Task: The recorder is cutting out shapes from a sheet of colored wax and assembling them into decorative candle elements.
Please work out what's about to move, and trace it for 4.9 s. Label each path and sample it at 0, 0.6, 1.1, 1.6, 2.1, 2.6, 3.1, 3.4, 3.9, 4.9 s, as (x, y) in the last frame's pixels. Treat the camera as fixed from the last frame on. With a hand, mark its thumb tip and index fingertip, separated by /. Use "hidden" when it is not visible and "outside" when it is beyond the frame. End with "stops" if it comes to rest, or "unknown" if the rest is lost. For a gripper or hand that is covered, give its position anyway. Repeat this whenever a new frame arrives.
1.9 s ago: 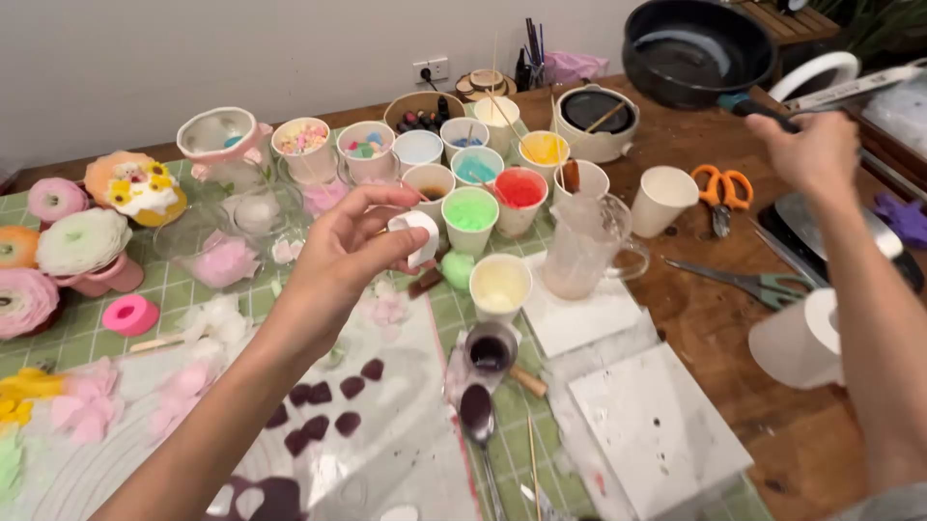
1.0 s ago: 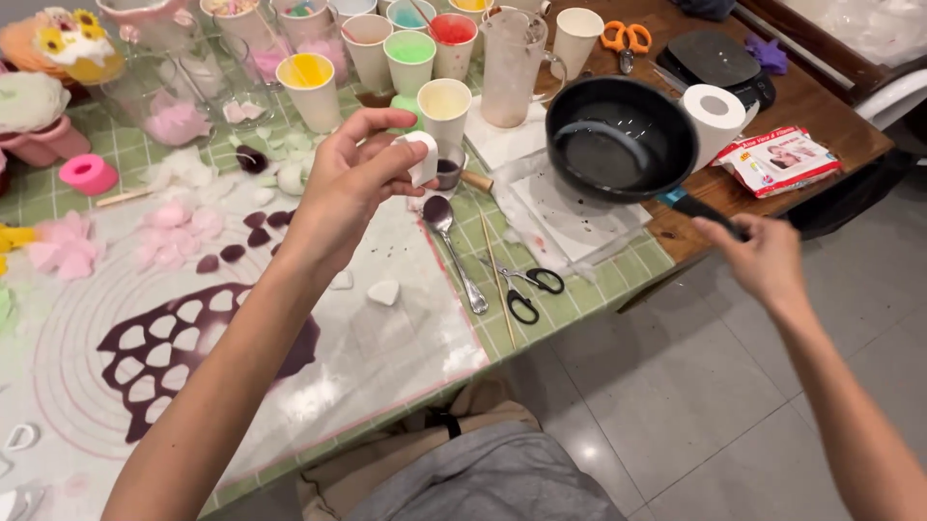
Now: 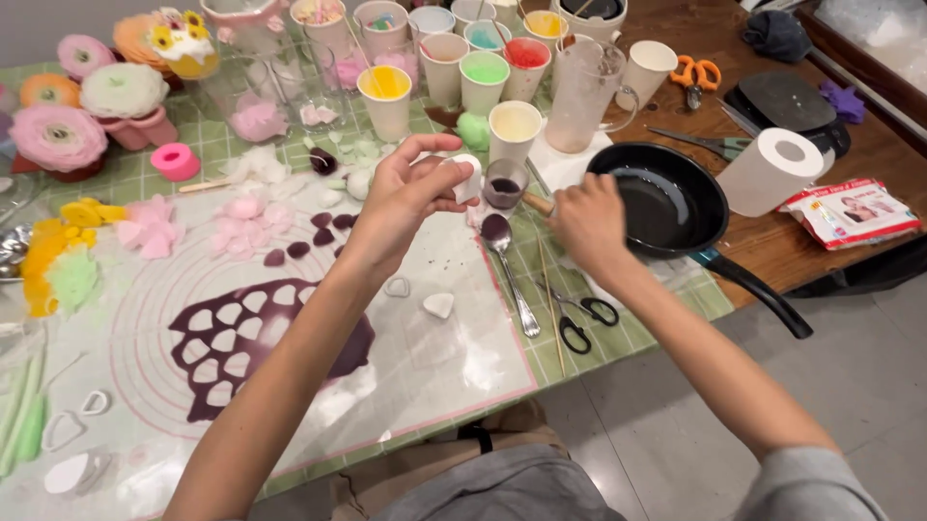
small metal ladle with wooden handle: (504, 184) (487, 181) (518, 80) outside outside outside outside outside outside hidden
white petal mold half (concave): (463, 178) (435, 168) (453, 153) (481, 99) (506, 68) (527, 52) (539, 41) (539, 51) (515, 59) (447, 191)
left hand: (461, 167)/(459, 145) (429, 158)/(430, 137) (451, 142)/(450, 123) (485, 85)/(477, 73) (513, 57)/(502, 49) (533, 43)/(526, 37) (543, 35)/(539, 24) (544, 43)/(538, 35) (521, 51)/(512, 40) (385, 229)/(373, 205)
right hand: (545, 225)/(564, 200) (539, 213)/(554, 204) (560, 151)/(573, 145) (655, 70)/(674, 64) (605, 68)/(617, 67) (583, 54)/(590, 48) (608, 64)/(609, 70) (593, 68)/(597, 73) (635, 71)/(639, 71) (437, 169)/(422, 175)

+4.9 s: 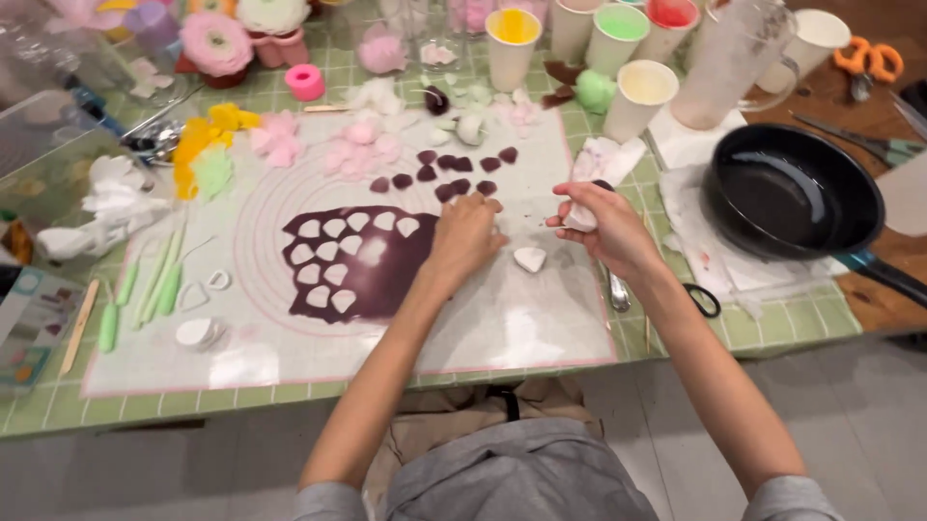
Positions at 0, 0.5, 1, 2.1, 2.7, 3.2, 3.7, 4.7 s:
white petal mold half (concave): (581, 216) hidden hidden hidden hidden (465, 314) hidden hidden
white petal-shaped cutter: hidden (404, 259) (411, 301) (422, 301) (410, 299) (417, 304) stops
left hand: (503, 240)/(496, 212) (424, 268)/(411, 230) (426, 312)/(422, 271) (416, 313)/(413, 291) (423, 300)/(421, 275) (422, 318)/(421, 288) (422, 314)/(415, 291) (426, 311)/(417, 292)
right hand: (577, 190)/(558, 192) (524, 249)/(519, 245) (446, 311)/(441, 288) (424, 322)/(426, 294) (439, 309)/(439, 269) (437, 322)/(430, 298) (433, 308)/(431, 296) (436, 310)/(436, 300)

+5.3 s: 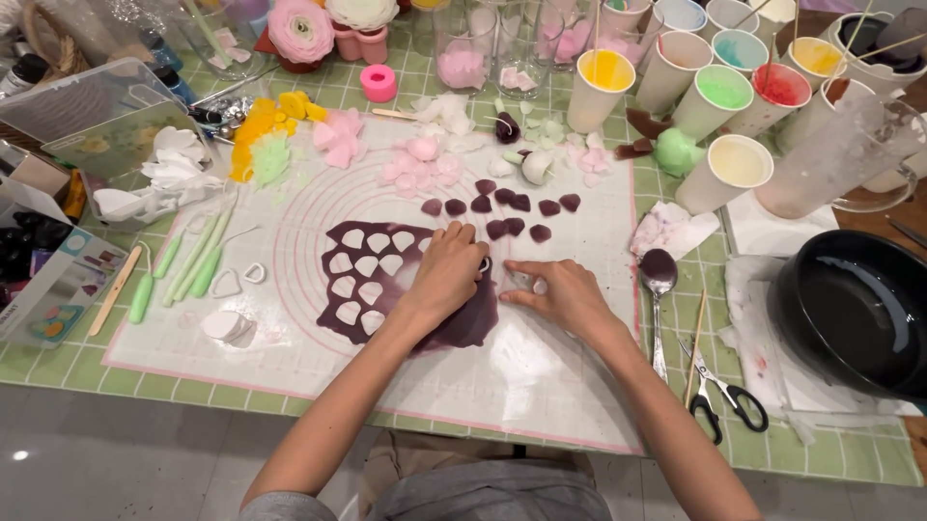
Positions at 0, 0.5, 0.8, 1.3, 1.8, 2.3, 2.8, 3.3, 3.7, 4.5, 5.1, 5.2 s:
white petal-shaped cutter: (482, 265) (480, 259) (479, 262) (485, 261) (486, 264) (484, 265) (484, 269) (481, 263) (486, 260) (556, 262) (561, 269) (561, 271)
dark purple wax petal: hidden hidden hidden hidden hidden hidden hidden (482, 263) (487, 259) (557, 263) (565, 271) (568, 273)
left hand: (473, 275)/(480, 261) (474, 274)/(482, 249) (472, 275)/(483, 256) (482, 275)/(484, 255) (482, 273)/(481, 261) (482, 276)/(484, 254) (484, 278)/(491, 254) (486, 264)/(483, 257) (480, 275)/(481, 259) (562, 261)/(567, 254) (560, 273)/(564, 268) (561, 273)/(563, 267)
right hand: (502, 303)/(508, 268) (503, 301)/(510, 268) (503, 290)/(499, 252) (495, 297)/(498, 250) (491, 303)/(500, 264) (489, 304)/(497, 262) (490, 303)/(493, 246) (488, 301)/(491, 251) (490, 307)/(499, 256) (569, 272)/(564, 248) (567, 286)/(564, 260) (573, 287)/(565, 255)

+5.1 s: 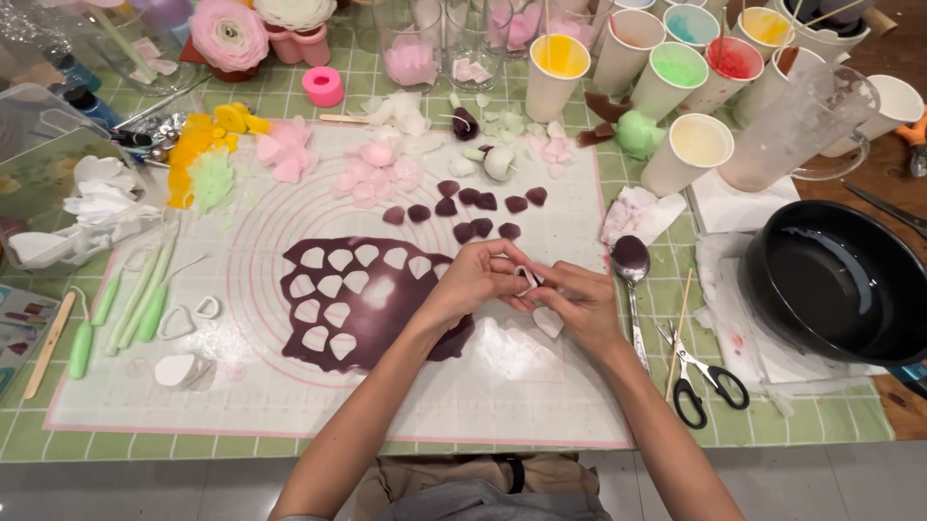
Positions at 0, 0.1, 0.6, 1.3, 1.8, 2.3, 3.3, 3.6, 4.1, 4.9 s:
white petal mold half (concave): hidden hidden hidden (578, 289) (561, 275) (552, 281) (572, 269) (576, 268) (594, 254) (573, 251)
white petal mold half (convex): (547, 321) (547, 321) (547, 321) (547, 321) (547, 321) (547, 321) (547, 321) (547, 321) (554, 319) (560, 282)
white petal-shaped cutter: (527, 278) (528, 281) (533, 272) (514, 312) stops
dark purple wax petal: (532, 276) (535, 278) (541, 272) (554, 250) (554, 247) (554, 270) (568, 271) (572, 269) (597, 250) (572, 251)
left hand: (527, 280)/(530, 273) (528, 279)/(529, 272) (533, 271)/(538, 263) (546, 265)/(545, 253) (540, 248)/(543, 252) (543, 265)/(538, 267) (558, 268)/(549, 263) (574, 259)/(558, 251) (564, 342)/(558, 300) (570, 311)/(564, 265)
right hand: (535, 291)/(529, 265) (541, 291)/(530, 259) (551, 272)/(545, 264) (569, 257)/(555, 255) (584, 261)/(569, 231) (582, 271)/(556, 264) (577, 265)/(558, 249) (587, 257)/(564, 239) (619, 244)/(591, 235) (589, 247)/(562, 239)

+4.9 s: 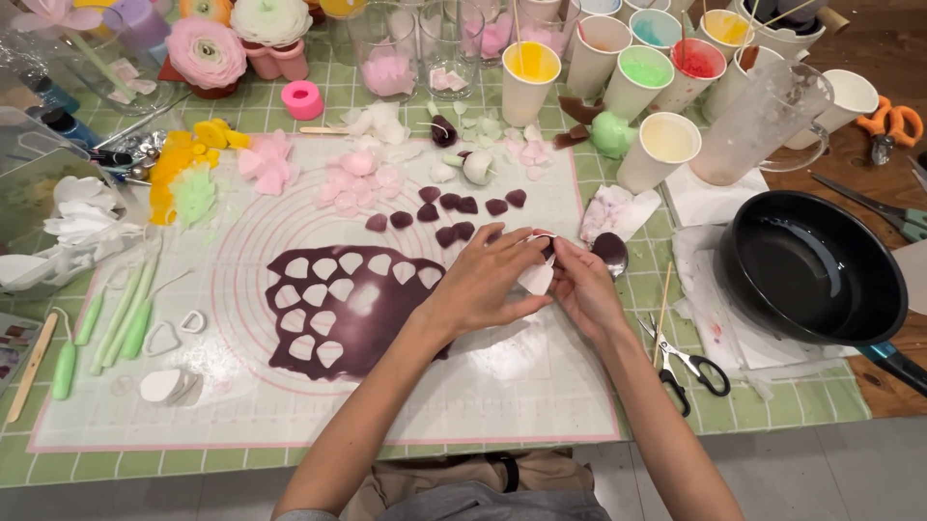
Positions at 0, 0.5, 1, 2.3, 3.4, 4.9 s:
white petal mold half (concave): (547, 246) (549, 248) (550, 257) (545, 269) (543, 256) (544, 271)
white petal mold half (convex): (536, 276) (529, 254) (539, 251) (543, 260) (540, 248) (512, 310)
dark purple wax petal: (546, 246) (547, 247) hidden hidden hidden (534, 265)
left hand: (545, 304)/(538, 260) (544, 287)/(534, 244) (540, 277)/(541, 235) (539, 263)/(545, 251) (540, 254)/(541, 237) (534, 271)/(534, 242)
right hand: (562, 241)/(536, 235) (566, 240)/(539, 237) (569, 234)/(556, 252) (547, 266)/(541, 255) (551, 256)/(539, 237) (556, 264)/(538, 264)

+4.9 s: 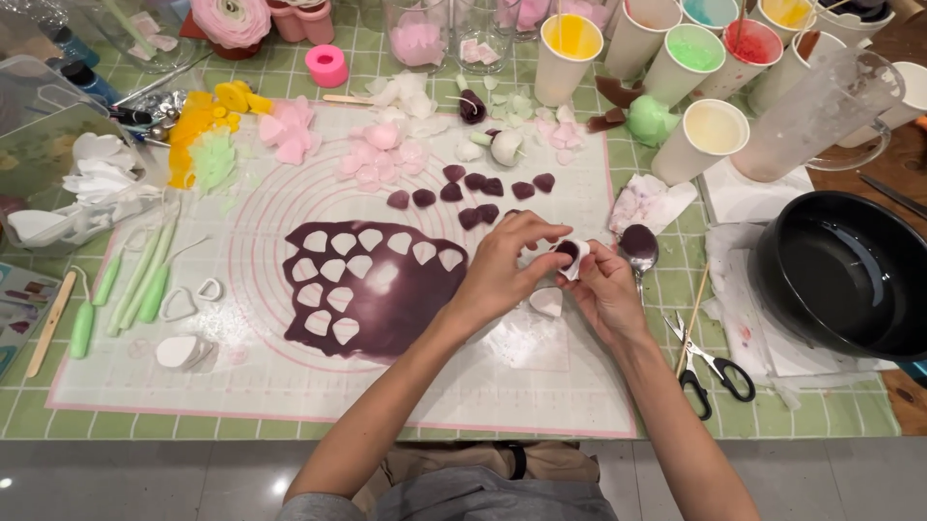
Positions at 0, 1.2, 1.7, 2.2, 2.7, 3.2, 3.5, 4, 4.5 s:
white petal mold half (concave): (575, 259) (571, 258) (574, 251) (572, 254) (580, 259) (588, 264) (593, 267) (624, 252) (624, 260)
white petal-shaped cutter: hidden hidden (511, 295) (511, 295) (511, 295) (511, 295) (511, 295) (511, 295) (492, 298)
dark purple wax petal: (566, 253) (560, 251) (564, 245) (550, 237) (545, 249) (515, 218) (520, 180) (538, 199) (538, 199)
left hand: (569, 260)/(571, 229) (554, 263)/(550, 256) (556, 254)/(554, 240) (545, 240)/(539, 235) (538, 250)/(534, 257) (512, 227)/(510, 228) (516, 174)/(507, 170) (522, 211)/(524, 201) (500, 305)/(505, 277)
right hand: (589, 253)/(569, 251) (574, 257)/(569, 247) (590, 246)/(560, 230) (596, 243)/(570, 231) (548, 272)/(551, 261) (555, 265)/(562, 245) (567, 245)/(563, 236) (605, 225)/(608, 209) (587, 230)/(581, 226)

